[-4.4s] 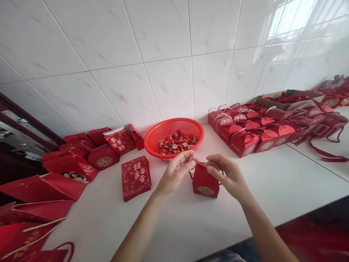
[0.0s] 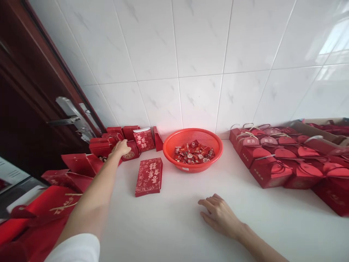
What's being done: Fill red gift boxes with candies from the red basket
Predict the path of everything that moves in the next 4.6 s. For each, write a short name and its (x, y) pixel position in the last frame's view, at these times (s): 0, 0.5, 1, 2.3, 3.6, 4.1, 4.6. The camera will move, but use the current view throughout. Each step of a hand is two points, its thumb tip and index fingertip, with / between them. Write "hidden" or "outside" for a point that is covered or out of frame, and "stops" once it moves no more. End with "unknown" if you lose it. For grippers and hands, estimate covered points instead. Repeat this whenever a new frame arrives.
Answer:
red gift box with cord handles: hidden hidden hidden (187, 206) (182, 186) stops
right hand: (204, 210)/(199, 207) (206, 205)/(199, 201) (206, 206)/(200, 200) (209, 200)/(206, 199) (183, 204)/(190, 204) (186, 206)/(189, 202) (188, 208)/(186, 189)

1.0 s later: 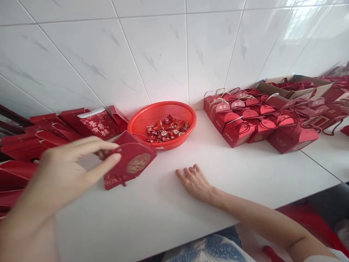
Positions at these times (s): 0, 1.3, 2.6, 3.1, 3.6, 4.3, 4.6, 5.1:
red gift box with cord handles: hidden (166, 184) (158, 167) (160, 166) (161, 168) (160, 172) (160, 171) (156, 182)
right hand: (185, 177)/(178, 174) (186, 172)/(184, 171) (157, 187)/(165, 183) (161, 187)/(164, 182) (164, 187)/(160, 171) (161, 190)/(160, 159) (163, 188)/(162, 155) (160, 200)/(155, 161)

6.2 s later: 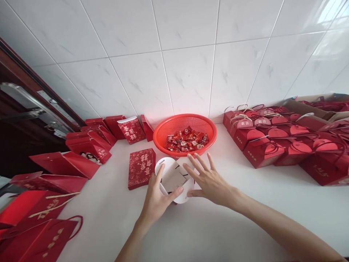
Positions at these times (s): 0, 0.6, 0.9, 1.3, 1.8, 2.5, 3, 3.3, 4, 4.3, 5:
left hand: (180, 185)/(164, 162) (166, 168)/(163, 155) (173, 142)/(172, 135) (186, 147)/(181, 139) (184, 153)/(183, 140) (178, 150)/(182, 144) (178, 145)/(184, 144) (180, 140)/(182, 140) (184, 137)/(184, 132) (183, 139)/(183, 132) (180, 129)/(181, 132)
right hand: (185, 195)/(182, 166) (184, 194)/(182, 165) (185, 194)/(183, 166) (183, 195)/(183, 166) (182, 196)/(182, 165) (180, 195)/(181, 165) (180, 149)/(184, 129) (179, 148)/(182, 132) (185, 142)/(185, 130) (186, 143)/(184, 137) (190, 136)/(194, 136)

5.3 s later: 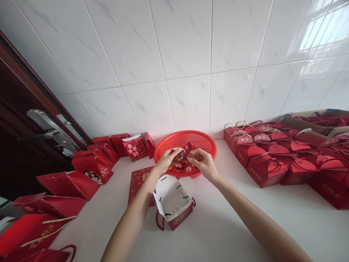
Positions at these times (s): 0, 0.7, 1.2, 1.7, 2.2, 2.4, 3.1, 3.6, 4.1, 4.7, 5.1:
red gift box with cord handles: (174, 203) (174, 203) (174, 203) (174, 203) (174, 203) (174, 203) (174, 203) (174, 203) (174, 203) (176, 210) (175, 212)
handful of red wrapped candies: (177, 155) (175, 154) (174, 152) (177, 156) (179, 155) (180, 150) (181, 152) (181, 148) (180, 186) (174, 212) (174, 212)
handful of red wrapped candies: (192, 154) (192, 155) (193, 154) (198, 149) (200, 148) (201, 148) (202, 146) (202, 147) (200, 150) (179, 183) (175, 185)
left hand: (185, 149)/(184, 152) (187, 158)/(184, 157) (183, 151)/(184, 153) (181, 150)/(180, 149) (184, 152)/(183, 152) (185, 152)/(183, 149) (185, 145)/(186, 146) (186, 147)/(185, 148) (176, 173)/(178, 167) (164, 192)/(171, 188) (164, 192)/(173, 188)
right hand: (188, 158)/(191, 157) (188, 159)/(191, 154) (189, 155)/(195, 155) (196, 149)/(201, 152) (199, 146)/(198, 147) (200, 146)/(200, 149) (201, 145)/(200, 149) (201, 145)/(201, 149) (201, 145)/(202, 151) (178, 180)/(184, 184) (176, 188)/(184, 191)

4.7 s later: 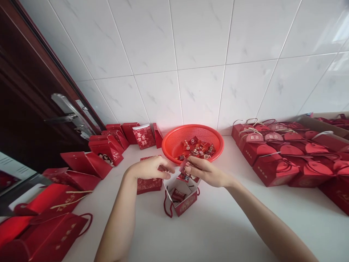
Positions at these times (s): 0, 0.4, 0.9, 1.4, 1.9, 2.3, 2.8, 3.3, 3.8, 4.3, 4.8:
red gift box with cord handles: (182, 194) (183, 196) (183, 196) (186, 195) (185, 191) (185, 193) (187, 194) (188, 197) (188, 198) stops
left hand: (170, 178)/(177, 175) (170, 178)/(179, 176) (171, 183)/(178, 175) (174, 185)/(182, 173) (174, 186)/(186, 170) (184, 186)/(188, 175) (190, 192)/(188, 188) (191, 210)/(192, 188) (187, 194)/(190, 187) (173, 195)/(179, 181) (170, 181)/(175, 170)
right hand: (185, 167)/(189, 173) (182, 175)/(189, 179) (184, 184)/(179, 179) (193, 175)/(189, 168) (193, 186)/(186, 177) (196, 192)/(190, 189) (202, 186)/(197, 181) (206, 183)/(209, 187) (196, 193)/(198, 196) (193, 198)/(191, 199) (190, 177)/(194, 181)

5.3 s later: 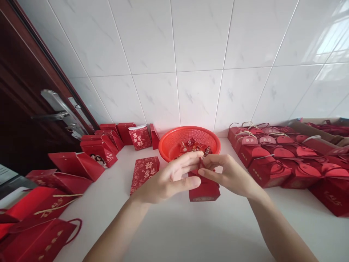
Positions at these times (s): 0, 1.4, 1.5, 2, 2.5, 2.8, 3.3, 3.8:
red gift box with cord handles: (204, 186) (222, 177) (224, 179) (223, 185) (228, 176) (258, 170) (321, 202) (322, 207)
left hand: (201, 180)/(204, 153) (225, 186)/(218, 165) (226, 187)/(218, 167) (218, 182)/(218, 180) (217, 187)/(210, 163) (214, 208)/(211, 209) (214, 208)/(215, 212) (214, 207)/(215, 212)
right hand: (199, 170)/(205, 176) (227, 158)/(230, 156) (226, 157)/(228, 156) (226, 165)/(228, 170) (235, 156)/(237, 162) (270, 149)/(272, 155) (340, 179)/(340, 182) outside

